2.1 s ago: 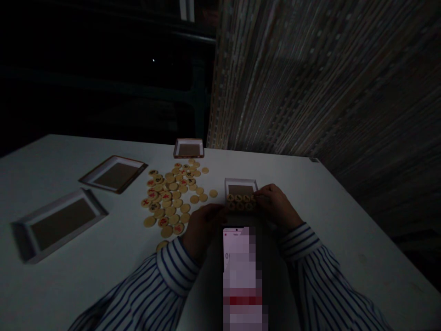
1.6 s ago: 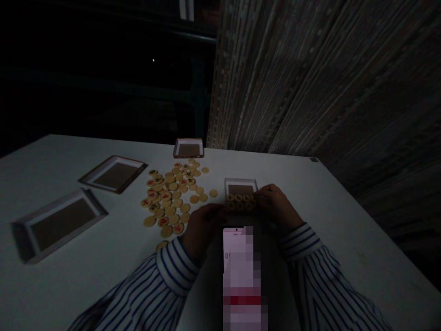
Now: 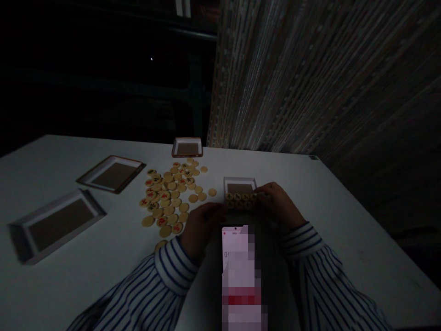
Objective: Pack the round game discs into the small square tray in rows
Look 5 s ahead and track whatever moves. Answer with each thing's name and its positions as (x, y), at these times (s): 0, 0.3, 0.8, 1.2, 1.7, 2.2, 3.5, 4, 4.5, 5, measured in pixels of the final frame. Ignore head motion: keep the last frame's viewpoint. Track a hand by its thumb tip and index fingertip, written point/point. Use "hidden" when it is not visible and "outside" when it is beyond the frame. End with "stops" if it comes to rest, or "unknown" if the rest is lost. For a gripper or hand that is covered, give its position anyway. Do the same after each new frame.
round wooden game disc with dark character: hidden hidden hidden hidden hidden hidden (191, 177) (195, 175) (203, 173) (211, 178)
left hand: (226, 208)/(226, 209) (223, 211)/(224, 209) (227, 221)/(237, 213) (227, 221)/(234, 214) (227, 219)/(232, 214) (198, 182)/(200, 177) (166, 180)/(173, 177) (165, 179)/(172, 175) (163, 179)/(170, 174) (177, 180)/(182, 174)
right hand: (261, 195)/(255, 191) (263, 195)/(259, 190) (260, 197)/(256, 191) (260, 197)/(256, 191) (267, 189)/(263, 190) (266, 188)/(264, 190) (189, 185)/(191, 179) (193, 180)/(194, 173) (202, 178)/(202, 171) (209, 185)/(210, 174)

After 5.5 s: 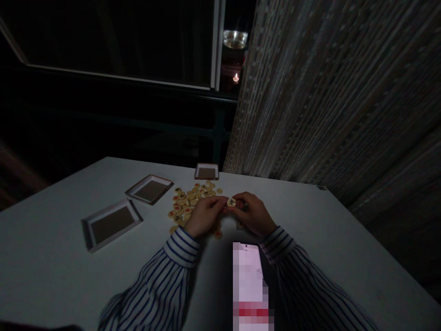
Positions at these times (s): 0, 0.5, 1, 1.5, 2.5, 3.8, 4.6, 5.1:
round wooden game disc with dark character: (232, 202) (243, 205) (244, 209) (242, 210) (243, 209) (260, 211) stops
left hand: (228, 200)/(232, 203) (242, 205)/(242, 202) (242, 208)/(243, 206) (245, 210)/(240, 208) (240, 208)/(241, 209) (236, 219)/(241, 215) stops
right hand: (229, 207)/(231, 201) (243, 209)/(243, 204) (247, 210)/(244, 207) (244, 214)/(239, 209) (244, 215)/(242, 206) (261, 212)/(259, 210) stops

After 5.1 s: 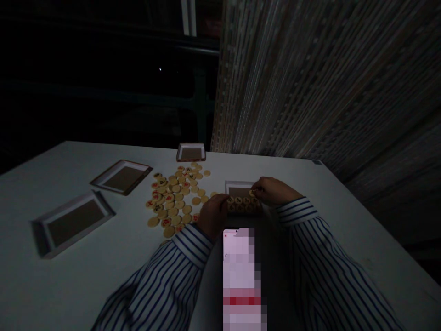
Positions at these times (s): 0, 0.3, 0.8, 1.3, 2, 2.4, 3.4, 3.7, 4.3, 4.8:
left hand: (225, 202)/(231, 198) (225, 202)/(231, 197) (225, 203)/(231, 198) (225, 203)/(231, 199) (230, 209)/(234, 200) (230, 211)/(234, 200) (231, 209)/(232, 200) stops
right hand: (255, 192)/(252, 192) (255, 193)/(252, 192) (256, 193)/(252, 193) (257, 191)/(253, 187) (261, 200)/(257, 189) (261, 202)/(256, 192) (262, 200)/(259, 191) stops

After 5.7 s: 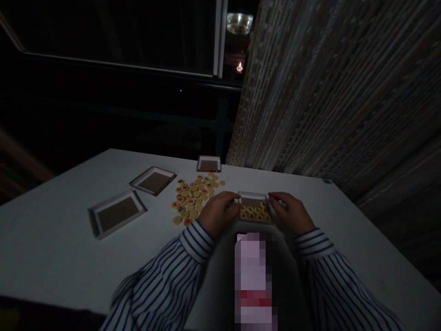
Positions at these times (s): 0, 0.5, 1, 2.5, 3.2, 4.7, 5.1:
round wooden game disc with dark character: hidden hidden hidden hidden (181, 182) (203, 189) (217, 188)
left hand: (239, 205)/(241, 198) (189, 180)/(189, 176) (181, 184)/(183, 181) (186, 190)/(190, 189) (183, 184)/(181, 177) (204, 193)/(204, 184) (218, 193)/(219, 181)
right hand: (271, 200)/(267, 196) (244, 190)/(241, 187) (222, 184)/(219, 184) (206, 190)/(205, 191) (211, 187)/(209, 186) (243, 190)/(238, 187) (251, 189)/(245, 185)

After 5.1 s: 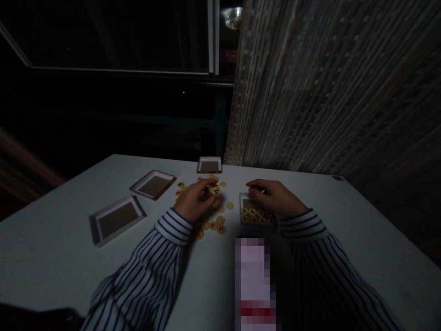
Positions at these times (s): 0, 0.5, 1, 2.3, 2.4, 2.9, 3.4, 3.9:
round wooden game disc with dark character: (215, 190) (235, 190) (246, 188) (251, 184) (251, 183) (253, 181) stops
left hand: (216, 196)/(217, 183) (237, 195)/(238, 180) (248, 192)/(250, 177) (252, 188)/(254, 173) (252, 188)/(253, 173) (252, 185)/(251, 177) (253, 183)/(253, 181) (253, 183)/(253, 183)
right hand: (251, 190)/(244, 186) (258, 189)/(255, 193) (260, 188)/(258, 193) (256, 182)/(254, 183) (256, 182)/(254, 183) (258, 182)/(255, 178) (259, 185)/(253, 180) (258, 188)/(252, 183)

